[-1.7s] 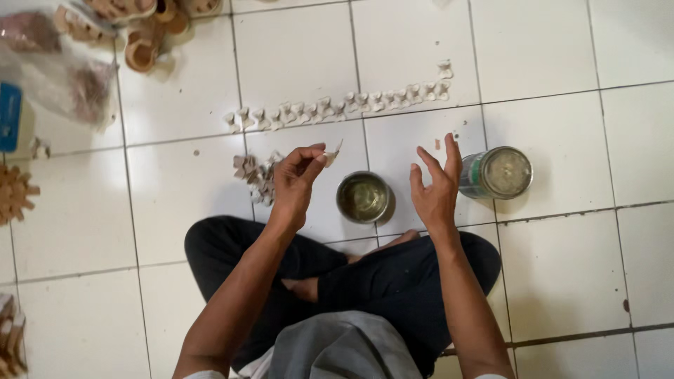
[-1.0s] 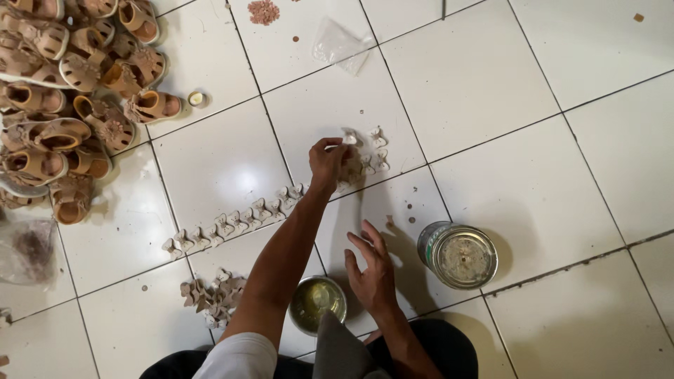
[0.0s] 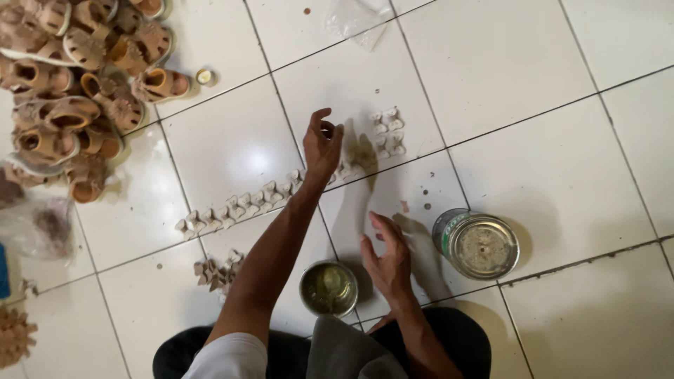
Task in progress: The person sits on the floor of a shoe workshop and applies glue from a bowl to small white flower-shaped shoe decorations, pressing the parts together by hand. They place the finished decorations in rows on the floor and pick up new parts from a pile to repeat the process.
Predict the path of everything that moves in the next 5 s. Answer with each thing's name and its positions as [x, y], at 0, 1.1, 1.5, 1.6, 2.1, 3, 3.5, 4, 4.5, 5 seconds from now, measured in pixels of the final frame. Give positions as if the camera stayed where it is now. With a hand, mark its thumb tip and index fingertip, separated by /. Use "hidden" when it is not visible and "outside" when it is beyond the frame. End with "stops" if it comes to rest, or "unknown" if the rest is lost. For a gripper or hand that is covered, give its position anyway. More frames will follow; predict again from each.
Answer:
small white bow-shaped decoration: hidden hidden hidden hidden hidden [278, 312] [240, 320] [231, 330] [247, 344] [248, 365]
left hand: [341, 119]/[332, 105] [211, 243]/[208, 245] [202, 260]/[200, 249] [233, 271]/[231, 253] [249, 262]/[246, 261] [265, 315]/[269, 312] [230, 323]/[240, 312] [221, 337]/[236, 322] [233, 350]/[251, 335] [236, 374]/[253, 357]
right hand: [365, 236]/[373, 212] [354, 285]/[358, 261] [337, 292]/[338, 272] [330, 302]/[328, 278] [341, 311]/[338, 284] [288, 315]/[299, 262] [341, 282]/[338, 261] [314, 298]/[324, 275] [290, 367]/[265, 362] [284, 365]/[248, 369]

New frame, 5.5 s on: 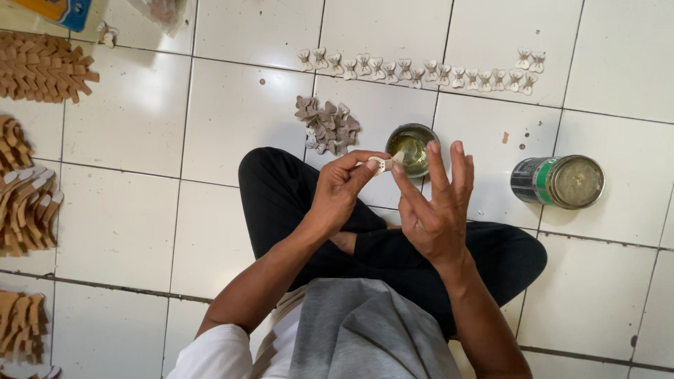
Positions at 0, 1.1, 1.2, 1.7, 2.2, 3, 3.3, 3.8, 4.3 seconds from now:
small white bow-shaped decoration: [388, 164] [340, 157] [345, 156] [375, 162] [376, 166] [491, 84] [508, 56] [500, 49] [506, 56]
left hand: [375, 164]/[387, 159] [330, 157]/[338, 155] [336, 156]/[344, 156] [361, 165]/[372, 161] [362, 165]/[374, 163] [482, 72]/[481, 72] [514, 48]/[513, 49] [502, 38]/[502, 34] [444, 57]/[448, 57]
right hand: [411, 187]/[393, 169] [388, 178]/[400, 172] [392, 184]/[401, 180] [391, 179]/[371, 163] [394, 186]/[377, 169] [454, 160]/[459, 146] [442, 155]/[448, 142] [442, 158]/[446, 146] [458, 154]/[466, 142]

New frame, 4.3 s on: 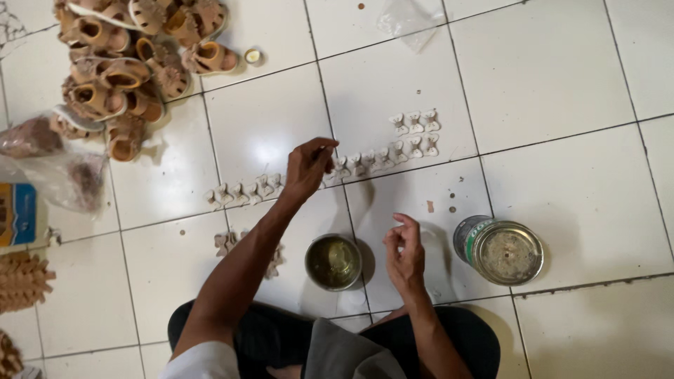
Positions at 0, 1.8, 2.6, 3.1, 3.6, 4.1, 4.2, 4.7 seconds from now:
small white bow-shaped decoration: hidden hidden hidden [208, 246] [263, 320] [256, 307] [248, 308] [242, 315]
left hand: [332, 151]/[338, 146] outside [226, 234]/[211, 232] [212, 245]/[209, 242] [243, 321]/[254, 302] [246, 312]/[259, 303] [237, 313]/[251, 303] [231, 319]/[245, 307]
right hand: [391, 232]/[396, 215] [417, 235]/[419, 223] [392, 260]/[401, 244] [368, 265]/[372, 247] [266, 301]/[270, 269] [337, 274]/[340, 252] [328, 286]/[335, 258] [320, 287]/[336, 264]

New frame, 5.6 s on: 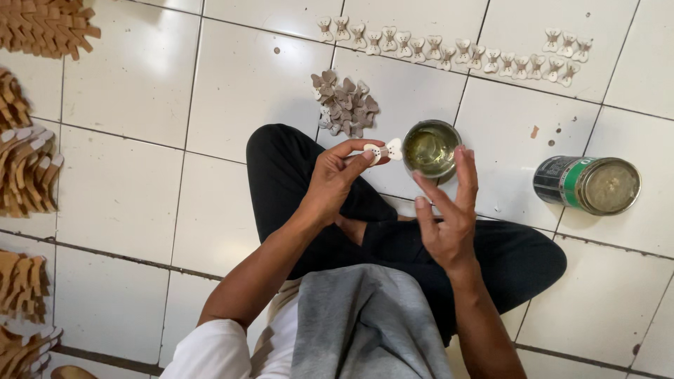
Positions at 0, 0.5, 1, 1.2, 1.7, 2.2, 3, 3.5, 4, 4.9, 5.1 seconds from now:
small white bow-shaped decoration: [383, 152] [396, 161] [394, 162] [393, 164] [392, 165] [364, 150] [382, 160] [384, 166] [367, 154] [372, 151] [380, 154]
left hand: [372, 153]/[383, 147] [384, 164]/[395, 156] [382, 163]/[393, 156] [383, 166]/[394, 159] [378, 165]/[390, 158] [354, 152]/[364, 145] [369, 161]/[380, 152] [374, 166]/[385, 158] [356, 156]/[361, 152] [358, 153]/[367, 150] [364, 156]/[374, 149]
right hand: [420, 197]/[415, 178] [410, 181]/[396, 162] [415, 185]/[403, 165] [414, 180]/[401, 161] [414, 184]/[403, 164] [411, 173]/[429, 154] [419, 192]/[410, 180] [404, 178]/[390, 162] [428, 168]/[442, 150] [417, 185]/[416, 175] [399, 184]/[387, 168]

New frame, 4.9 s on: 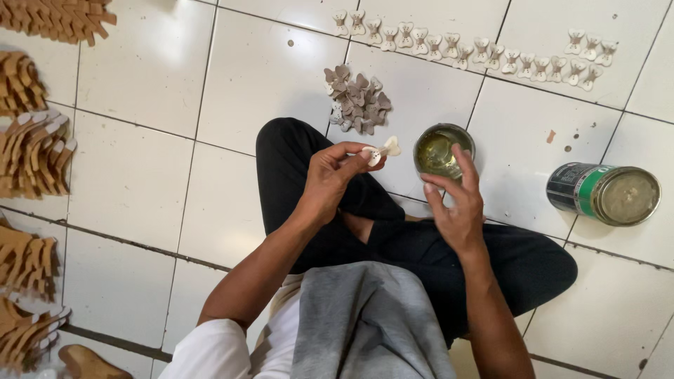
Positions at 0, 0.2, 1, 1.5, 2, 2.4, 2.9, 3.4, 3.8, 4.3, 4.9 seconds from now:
small white bow-shaped decoration: [381, 152] [388, 155] [380, 150] [378, 151] [384, 155] [389, 158] [385, 138] [526, 51] [564, 33] [558, 29] [562, 37]
left hand: [367, 153]/[376, 150] [372, 156]/[383, 150] [363, 151]/[375, 151] [361, 155]/[371, 152] [365, 155]/[379, 152] [370, 159]/[384, 156] [370, 141]/[379, 137] [514, 44]/[515, 42] [559, 24]/[563, 23] [554, 18]/[549, 14] [475, 15]/[484, 4]
right hand: [425, 187]/[424, 177] [407, 186]/[396, 170] [426, 174]/[440, 152] [415, 177]/[427, 162] [417, 189]/[419, 180] [397, 191]/[386, 173] [451, 186]/[452, 166] [506, 151]/[517, 138] [500, 153]/[511, 141] [496, 156]/[505, 145] [503, 152]/[519, 138]

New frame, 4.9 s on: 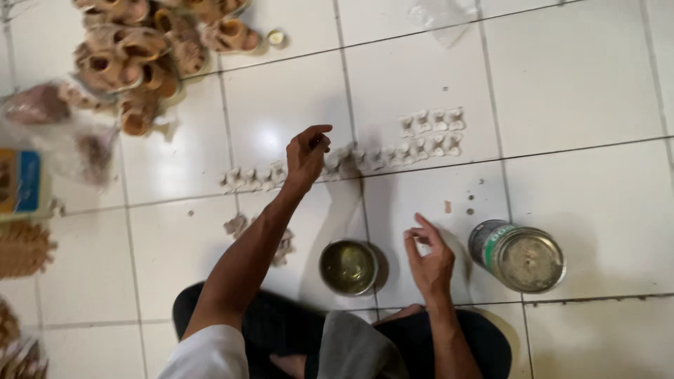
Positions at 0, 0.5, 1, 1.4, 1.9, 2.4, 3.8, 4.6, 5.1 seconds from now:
small white bow-shaped decoration: hidden hidden hidden [225, 262] [236, 274] [248, 275] [226, 321] [246, 315] [254, 328]
left hand: [325, 136]/[330, 124] [229, 229]/[221, 212] [242, 227]/[237, 216] [214, 256]/[214, 250] [228, 276]/[232, 268] [235, 287]/[242, 266] [215, 324]/[227, 312] [234, 322]/[246, 304] [240, 334]/[254, 316]
right hand: [410, 234]/[419, 215] [425, 234]/[438, 208] [424, 256]/[441, 231] [425, 247]/[431, 201] [397, 257]/[410, 213] [316, 310]/[329, 266] [336, 289]/[349, 259] [303, 338]/[284, 328] [290, 331]/[255, 329]

